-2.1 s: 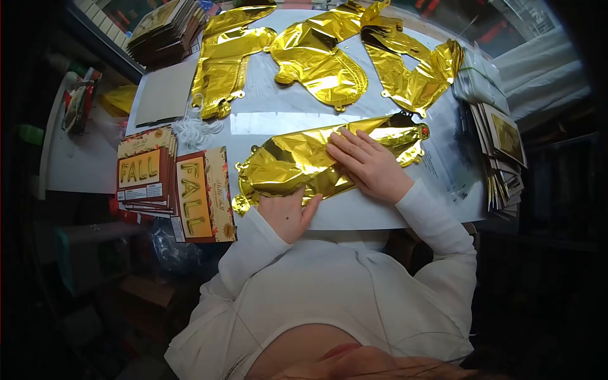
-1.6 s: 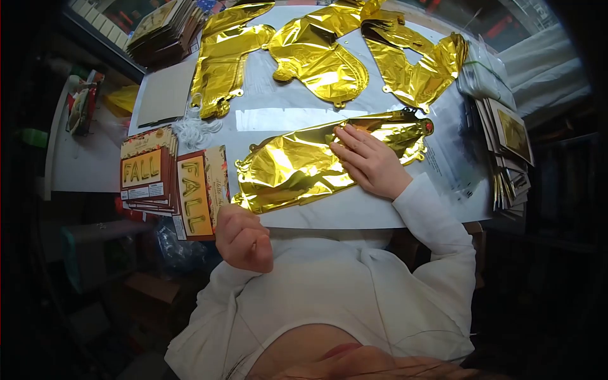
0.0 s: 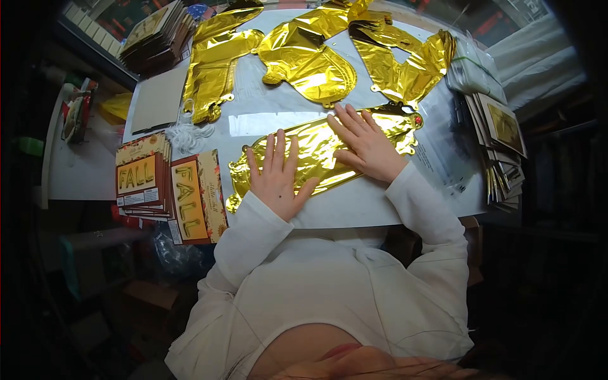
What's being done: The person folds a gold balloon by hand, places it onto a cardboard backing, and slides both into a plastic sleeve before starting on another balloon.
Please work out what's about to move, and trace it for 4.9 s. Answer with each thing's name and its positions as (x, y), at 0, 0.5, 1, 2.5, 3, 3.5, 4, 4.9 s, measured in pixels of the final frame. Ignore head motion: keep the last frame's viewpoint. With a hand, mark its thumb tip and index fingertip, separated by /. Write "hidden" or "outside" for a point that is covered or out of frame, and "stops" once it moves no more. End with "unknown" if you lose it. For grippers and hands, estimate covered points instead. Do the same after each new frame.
gold foil balloon: (321, 155) (322, 152) (320, 151) (316, 154) (308, 157) (308, 157) (313, 157) (315, 157)
left hand: (314, 180)/(293, 138) (315, 180)/(292, 137) (314, 181)/(293, 145) (311, 179)/(288, 141) (272, 215)/(248, 165) (243, 156)/(239, 132) (246, 150)/(244, 147) (248, 146)/(245, 143)
right hand: (336, 153)/(331, 116) (375, 120)/(373, 114) (380, 112)/(376, 101) (361, 129)/(365, 100) (344, 148)/(331, 115) unknown

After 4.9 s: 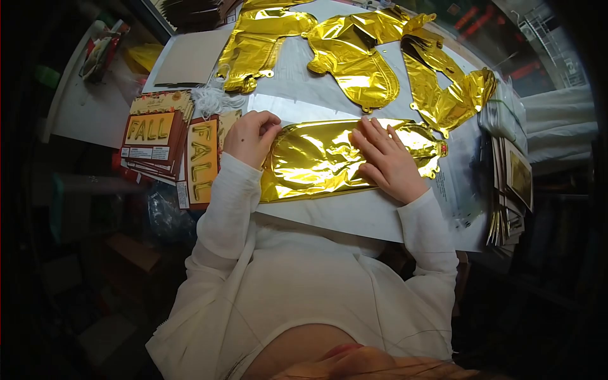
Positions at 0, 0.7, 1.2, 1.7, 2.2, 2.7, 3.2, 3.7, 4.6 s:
FALL printed cardboard card: (205, 160) (205, 160) (205, 160) (205, 160) (205, 160) (205, 160) (202, 182) (305, 156) (373, 151)
left hand: (277, 128)/(275, 124) (287, 163)/(286, 132) (322, 174)/(315, 131) (321, 172)/(315, 130) (320, 172)/(314, 131) (320, 176)/(311, 131) (213, 219)/(217, 194) (308, 237)/(323, 210) (251, 182)/(237, 185)
right hand: (362, 166)/(355, 132) (362, 167)/(352, 137) (362, 168)/(352, 137) (398, 140)/(402, 118) (388, 142)/(398, 112) (370, 157)/(371, 122) (368, 164)/(364, 128) (342, 191)/(344, 152) (375, 173)/(368, 147)

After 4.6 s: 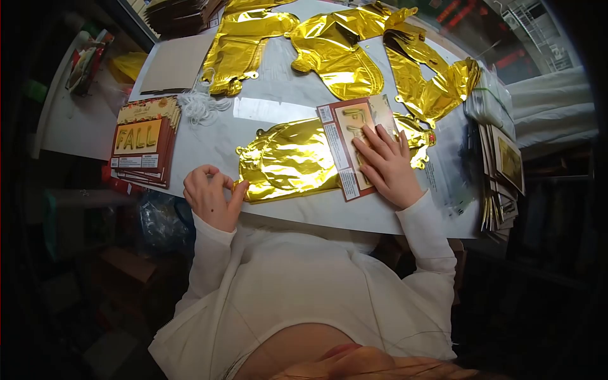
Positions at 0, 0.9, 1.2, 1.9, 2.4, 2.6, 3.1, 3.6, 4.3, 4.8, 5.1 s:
gold foil balloon: (325, 157) (328, 158) (330, 154) (382, 158) (381, 147) (381, 147) (383, 144) (384, 145) (394, 144) (401, 143) (413, 145)
FALL printed cardboard card: (361, 145) (364, 149) (363, 148) (353, 181) (354, 186) (357, 185) (356, 187) (357, 188) (387, 216) (370, 168) (362, 153)
left hand: (241, 184)/(228, 188) (237, 178)/(227, 183) (274, 160)/(265, 166) (428, 135)/(416, 140) (356, 168)/(346, 125) (355, 167)/(346, 125) (361, 166)/(354, 125) (362, 167)/(354, 126) unknown
right hand: (364, 167)/(356, 141) (366, 169)/(360, 143) (365, 168)/(361, 143) (366, 175)/(363, 156) (366, 175)/(365, 158) (373, 172)/(369, 157) (373, 177)/(369, 164) (376, 177)/(372, 167) (398, 250)/(394, 218) (389, 200)/(393, 172) (379, 185)/(376, 157)

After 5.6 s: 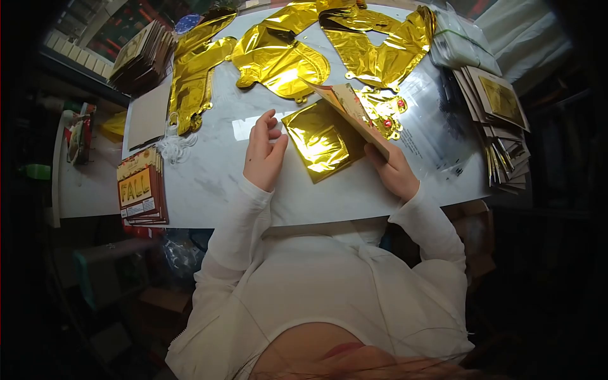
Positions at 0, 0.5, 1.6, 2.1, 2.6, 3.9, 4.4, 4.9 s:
gold foil balloon: (334, 135) (338, 138) (273, 177) (267, 178) (264, 178) (268, 174) stops
FALL printed cardboard card: (351, 119) (367, 119) (365, 109) stops
left hand: (283, 137)/(273, 113) (299, 128)/(294, 111) (228, 170)/(223, 156) (257, 193)/(240, 158) (251, 194)/(250, 183) (246, 188)/(246, 182) (240, 191)/(246, 186) (243, 217)/(245, 186)
right hand: (367, 150)/(355, 123) (372, 145)/(366, 119) (309, 196)/(295, 176) (259, 159)/(244, 144) (258, 161)/(250, 152) (267, 183)/(261, 179) (267, 190)/(261, 185) (273, 197)/(263, 189)

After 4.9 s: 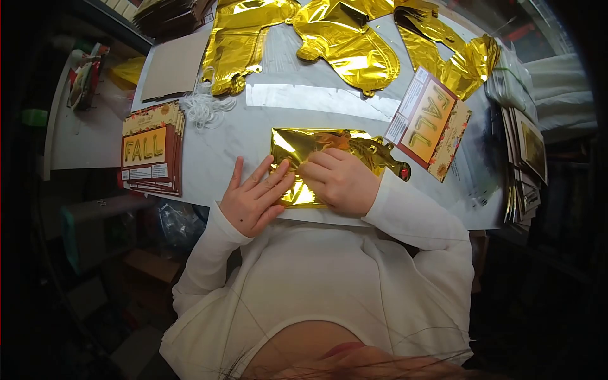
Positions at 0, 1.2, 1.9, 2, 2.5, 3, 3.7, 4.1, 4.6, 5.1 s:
gold foil balloon: (327, 168) (332, 170) (333, 171) (334, 170) (361, 197) (374, 166) (374, 166) (363, 173) stops
FALL printed cardboard card: (428, 123) (433, 121) (446, 115) (461, 98) (297, 181) (294, 178) (299, 176) stops
left hand: (280, 206)/(290, 173) (296, 207)/(297, 168) (297, 206)/(297, 169) (295, 205)/(297, 169) (255, 162)/(306, 163) (296, 208)/(294, 169) (315, 205)/(327, 166) (318, 207)/(328, 166) (315, 206)/(324, 165) (311, 207)/(322, 165)
right hand: (320, 192)/(312, 181) (452, 120)/(474, 111) (496, 102)/(498, 97) (521, 101)/(520, 92) (330, 149)/(332, 125) (321, 209)/(317, 175) (328, 205)/(323, 174) (368, 165)/(374, 138) (367, 154)/(370, 136) (360, 154)/(367, 140)

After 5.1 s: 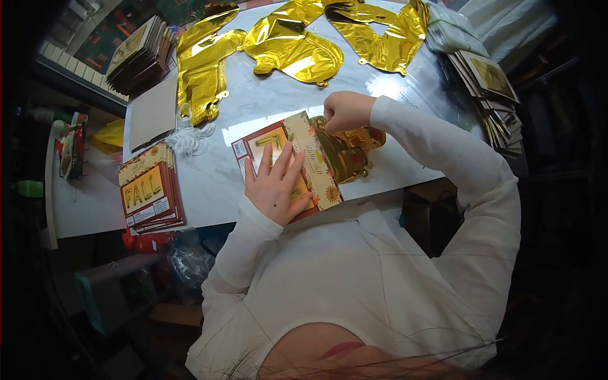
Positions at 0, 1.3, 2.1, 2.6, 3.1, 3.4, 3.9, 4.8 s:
gold foil balloon: (344, 150) (305, 161) (289, 169) (296, 168) (302, 167) (304, 174) (305, 215) (318, 175)
FALL printed cardboard card: (287, 167) (279, 170) (277, 173) (219, 245) (252, 148) stops
left hand: (305, 196)/(301, 153) (302, 200)/(303, 164) (308, 215)/(311, 209) (215, 285)/(213, 288) (296, 211)/(305, 194) (312, 216)/(320, 194) (268, 222)/(266, 208) (265, 165)/(275, 152)
right hand: (332, 135)/(334, 123) (313, 136)/(304, 109) (300, 173)/(290, 131) unknown

